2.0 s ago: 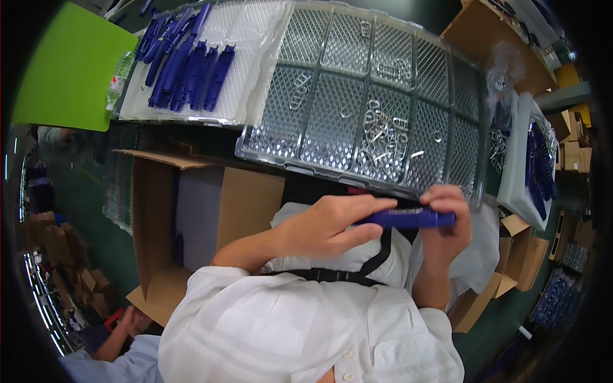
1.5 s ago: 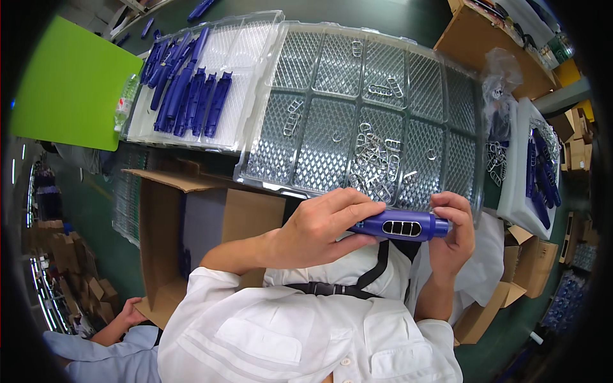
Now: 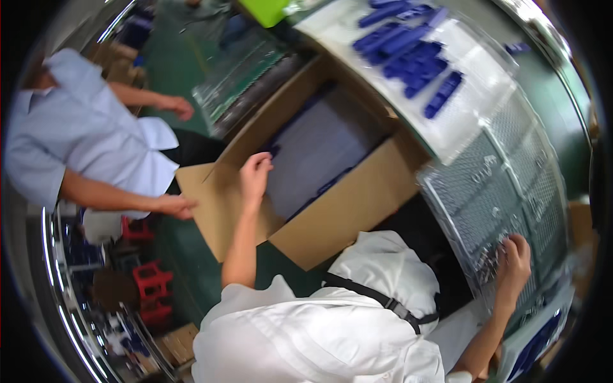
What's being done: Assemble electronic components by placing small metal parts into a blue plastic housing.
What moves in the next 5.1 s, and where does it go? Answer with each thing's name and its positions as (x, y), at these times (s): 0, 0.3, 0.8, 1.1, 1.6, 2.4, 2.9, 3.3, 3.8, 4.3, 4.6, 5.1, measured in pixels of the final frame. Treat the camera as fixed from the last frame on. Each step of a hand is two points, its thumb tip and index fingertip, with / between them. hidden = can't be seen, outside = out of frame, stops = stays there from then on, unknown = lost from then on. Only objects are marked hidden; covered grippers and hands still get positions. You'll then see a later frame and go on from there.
blue plastic housing: hidden (260, 157) (256, 150) (260, 137) (463, 269) (479, 286) (478, 286) (478, 282) (482, 282) (479, 270) (475, 275) (480, 278)
silver metal button frame: hidden hidden (505, 254) (504, 258) (499, 302) (476, 289) (471, 290) (473, 286) (481, 285) (484, 281) (485, 289) (477, 281)
left hand: (263, 159)/(265, 154) (256, 165)/(254, 156) (254, 156)/(248, 145) (267, 143)/(259, 131) (465, 249)/(471, 260) (455, 289)/(474, 287) (466, 290)/(462, 288) (464, 289)/(463, 287) (468, 286)/(470, 282) (467, 278)/(477, 268) (459, 276)/(479, 271) (456, 280)/(476, 277)
right hand: (504, 245)/(506, 236) (516, 246)/(520, 231) (509, 260)/(512, 245) (506, 260)/(510, 251) (503, 302)/(512, 300) (485, 292)/(489, 298) (481, 287)/(501, 286) (481, 289)/(506, 289) (482, 291)/(497, 291) (482, 292)/(492, 295) (485, 298)/(496, 296) (486, 285)/(492, 282)

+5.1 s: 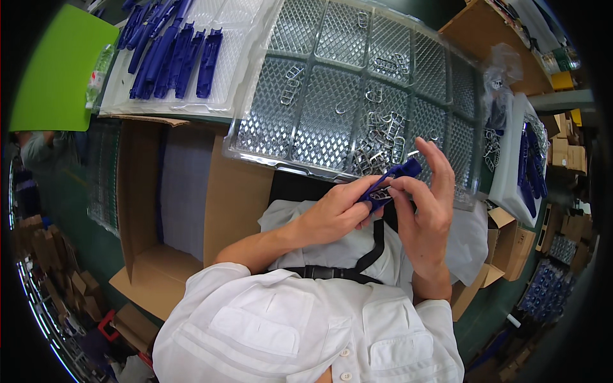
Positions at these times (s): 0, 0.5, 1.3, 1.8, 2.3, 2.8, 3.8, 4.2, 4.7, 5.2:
blue plastic housing: (389, 184) (390, 186) (390, 188) (393, 187) (396, 209) (415, 190) (404, 204) (412, 197) (436, 176) (419, 169)
silver metal button frame: (381, 193) (382, 194) (387, 195) (393, 202) (400, 209) (415, 193) (401, 210) (411, 198) (415, 180) (418, 166)
left hand: (366, 206)/(388, 183) (366, 207)/(391, 189) (376, 197)/(375, 197) (378, 206)/(383, 182) (366, 227)/(383, 187) (383, 213)/(405, 177) (389, 219)/(395, 201) (399, 205)/(406, 190) (424, 186)/(430, 175) (426, 158)/(427, 173)
right hand: (398, 187)/(401, 179) (399, 184)/(403, 179) (393, 186)/(405, 169) (401, 177)/(411, 167) (420, 200)/(433, 191) (434, 208)/(452, 166) (401, 214)/(420, 183) (414, 206)/(431, 172) (432, 177)/(444, 154) (430, 175)/(430, 158)

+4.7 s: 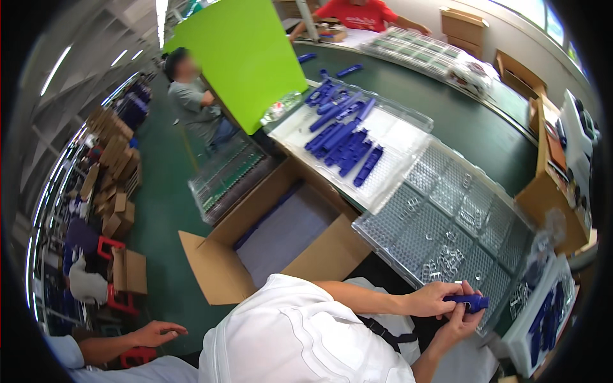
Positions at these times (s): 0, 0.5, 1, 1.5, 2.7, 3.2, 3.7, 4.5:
blue plastic housing: (466, 302) (456, 291) (463, 279) (469, 277) (463, 289) (466, 282) (462, 278) (400, 248)
silver metal button frame: (450, 295) (456, 287) (463, 279) (469, 280) hidden (464, 288) hidden hidden
left hand: (454, 304)/(462, 300) (464, 283)/(460, 296) (458, 275)/(464, 274) (465, 279)/(461, 280) (458, 289)/(452, 295) (461, 285)/(463, 286) (462, 278)/(460, 279) (398, 230)/(417, 241)
right hand: (463, 302)/(478, 289) (462, 298)/(467, 287) (562, 303)/(564, 301) (485, 285)/(492, 270) (465, 296)/(482, 286) (473, 292)/(483, 280) (475, 285)/(478, 273) (502, 265)/(504, 257)

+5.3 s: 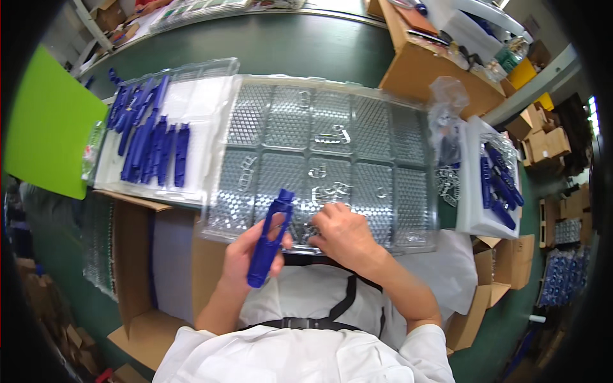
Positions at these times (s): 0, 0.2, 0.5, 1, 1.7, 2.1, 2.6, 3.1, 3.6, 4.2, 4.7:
blue plastic housing: (271, 237) (274, 235) (278, 230) (327, 250) (347, 250) (359, 243) (361, 244) (366, 252) (362, 248) (371, 256) (367, 247)
silver metal button frame: hidden hidden (341, 224) (341, 252) (346, 254) (357, 249) (358, 249) hidden hidden (363, 258) (361, 250)
left hand: (254, 224)/(282, 217) (254, 221)/(282, 213) (257, 219)/(286, 212) (314, 252)/(335, 238) (333, 267)/(347, 248) (352, 256)/(349, 256) (354, 251)/(346, 257) (357, 261)/(355, 257) (353, 251)/(355, 245) (354, 262)/(358, 255) (351, 252)/(355, 246)
right hand: (317, 237)/(318, 226) (319, 229)/(322, 222) (352, 224)/(345, 219) (357, 250)/(355, 240) (357, 244)/(366, 241) (363, 241)/(380, 222) (363, 242)/(374, 230) (367, 253)/(366, 239) (366, 244)/(367, 234) (373, 252)/(378, 239) (369, 246)/(374, 233)

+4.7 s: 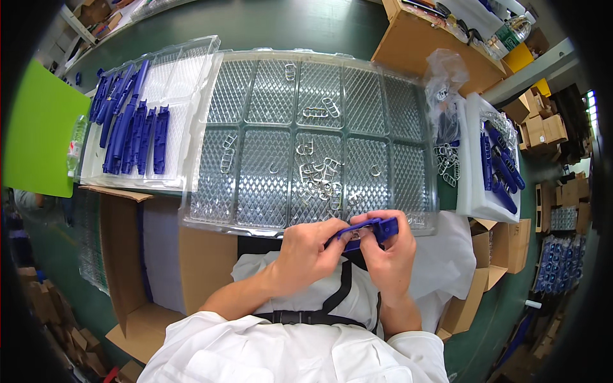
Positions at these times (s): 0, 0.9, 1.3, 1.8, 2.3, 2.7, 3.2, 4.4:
blue plastic housing: (362, 232) (360, 270) (355, 264) (349, 266) (354, 257) (347, 263) (350, 257) (354, 256)
silver metal button frame: (355, 235) (363, 273) (360, 266) (357, 268) (357, 259) (350, 261) (348, 256) (358, 256)
left hand: (345, 237)/(349, 230) (329, 286)/(349, 258) (322, 278)/(332, 247) (327, 282)/(334, 244) (338, 287)/(344, 250) (335, 273)/(348, 254) (337, 261)/(354, 238) (336, 283)/(353, 249)
right hand: (365, 230)/(370, 216) (374, 258)/(386, 247) (369, 254)/(380, 241) (366, 254)/(375, 242) (372, 271)/(370, 220) (361, 261)/(355, 223) (352, 261)/(360, 223) (371, 253)/(363, 221)

